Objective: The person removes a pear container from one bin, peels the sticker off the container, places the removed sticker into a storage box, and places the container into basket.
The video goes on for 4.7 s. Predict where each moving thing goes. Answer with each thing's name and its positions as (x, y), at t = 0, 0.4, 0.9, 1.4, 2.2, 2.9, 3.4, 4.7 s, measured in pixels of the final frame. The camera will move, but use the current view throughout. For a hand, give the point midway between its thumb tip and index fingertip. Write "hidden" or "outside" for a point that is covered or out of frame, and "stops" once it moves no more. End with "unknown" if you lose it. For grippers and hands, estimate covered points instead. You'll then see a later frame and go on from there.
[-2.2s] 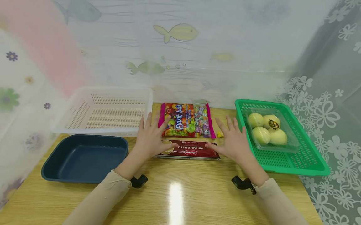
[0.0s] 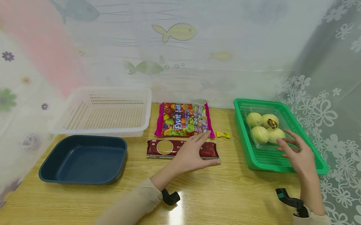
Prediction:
left hand: (214, 145) (226, 153) (236, 157) (246, 154) (253, 148) stops
right hand: (280, 134) (289, 135) (294, 138) (292, 135) (289, 132) (288, 136) unknown

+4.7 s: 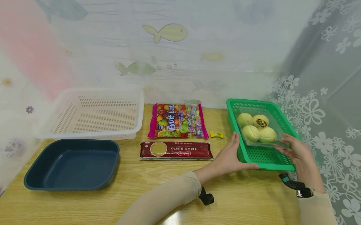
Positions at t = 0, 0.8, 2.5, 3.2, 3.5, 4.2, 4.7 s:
clear plastic pear container: (259, 128) (261, 124) hidden (263, 131) (263, 137) (259, 140) (254, 136)
black and gold sticker: (262, 123) (265, 118) hidden (269, 121) (268, 125) (264, 129) (259, 124)

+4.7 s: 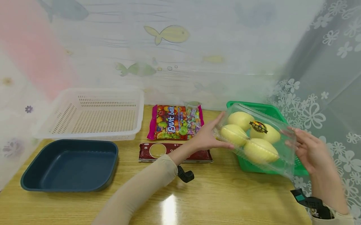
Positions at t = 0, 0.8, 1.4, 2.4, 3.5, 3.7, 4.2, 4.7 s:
clear plastic pear container: (254, 139) (249, 134) (244, 129) (237, 133) (215, 142) (207, 145) (193, 156) (189, 169)
black and gold sticker: (259, 127) (254, 122) (248, 119) (240, 122) (218, 132) (209, 134) (195, 147) (191, 159)
left hand: (226, 127) (223, 126) (218, 124) (208, 130) (186, 143) (179, 146) (166, 160) (162, 174)
right hand: (289, 130) (286, 132) (275, 139) (270, 141) (246, 151) (238, 153) (223, 164) (219, 177)

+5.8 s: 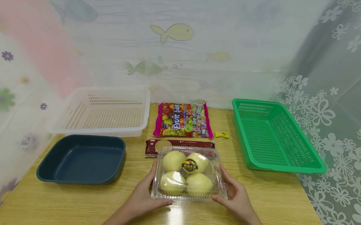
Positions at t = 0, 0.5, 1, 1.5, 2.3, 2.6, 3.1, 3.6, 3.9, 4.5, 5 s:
left hand: (163, 178) (162, 174) (162, 175) (163, 168) (166, 168) stops
right hand: (215, 180) (214, 177) (216, 173) (218, 156) (193, 155) (192, 161) (192, 165) stops

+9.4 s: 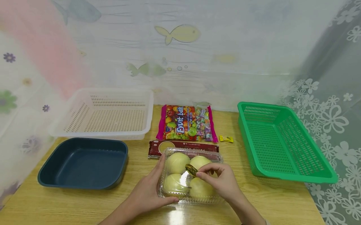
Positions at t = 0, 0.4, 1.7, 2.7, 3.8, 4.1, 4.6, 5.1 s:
black and gold sticker: (192, 170) (198, 164) (194, 167) (196, 161) (192, 150) (187, 146) (175, 139) (155, 136)
left hand: (171, 175) (170, 174) (135, 159) (43, 158) (56, 171) stops
right hand: (195, 174) (203, 167) (200, 171) (202, 167) (198, 155) (193, 151) (180, 143) (162, 139)

